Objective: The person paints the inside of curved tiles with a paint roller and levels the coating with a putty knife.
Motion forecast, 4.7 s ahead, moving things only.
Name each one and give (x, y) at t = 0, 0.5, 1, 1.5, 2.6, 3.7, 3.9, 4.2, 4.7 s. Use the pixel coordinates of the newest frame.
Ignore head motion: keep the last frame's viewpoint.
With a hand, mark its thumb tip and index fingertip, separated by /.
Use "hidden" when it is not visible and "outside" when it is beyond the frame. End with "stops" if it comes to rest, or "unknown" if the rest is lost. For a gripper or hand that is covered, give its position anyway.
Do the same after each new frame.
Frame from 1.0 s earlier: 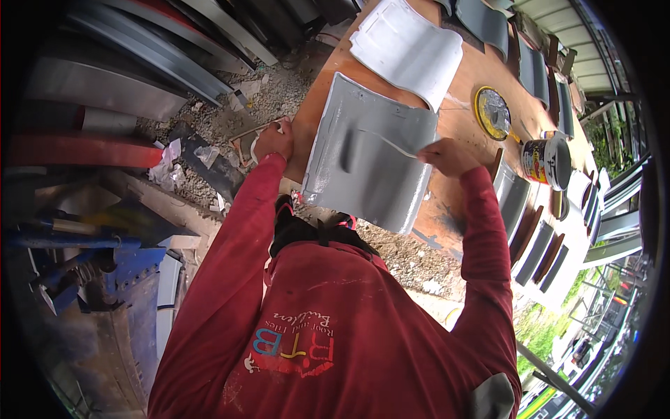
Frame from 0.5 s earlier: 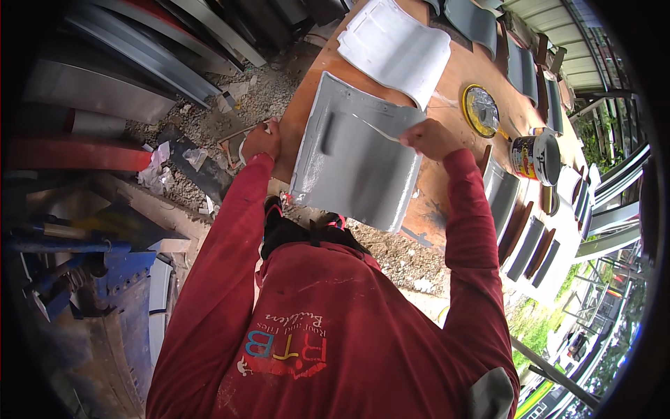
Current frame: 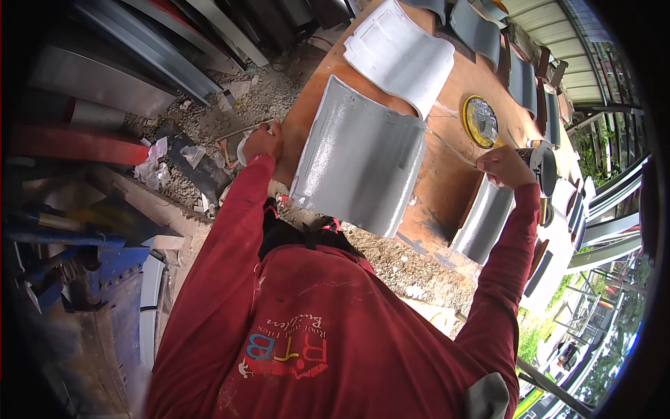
small paint roller with wire handle: (442, 140) (379, 104) (447, 125) (367, 96) (375, 114) (434, 167) (420, 215) (429, 234) (491, 245)
left hand: (278, 120)/(268, 128) (277, 120)/(267, 128) (277, 121)/(268, 129) (277, 121)/(268, 131) (278, 121)/(268, 130) (275, 118)/(265, 126) (273, 117)/(263, 124) (263, 114)/(254, 122) (218, 181)/(215, 183)
right hand: (480, 168)/(482, 168) (420, 125)/(423, 128) (484, 144)/(487, 147) (410, 113)/(412, 118) (413, 135)/(413, 136) (438, 204)/(430, 211) (421, 253)/(411, 258) (414, 275)/(403, 272) (467, 271)/(465, 265)

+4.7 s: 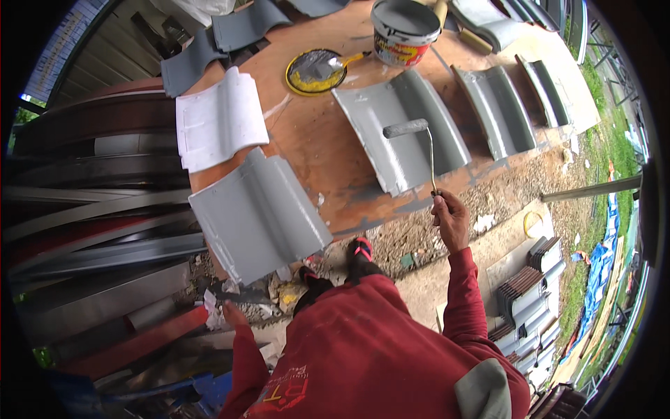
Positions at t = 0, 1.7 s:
small paint roller with wire handle: (430, 149) (325, 120)
left hand: (224, 299)/(228, 300) (250, 296)/(261, 283)
right hand: (438, 198)/(434, 191) (273, 129)/(281, 143)

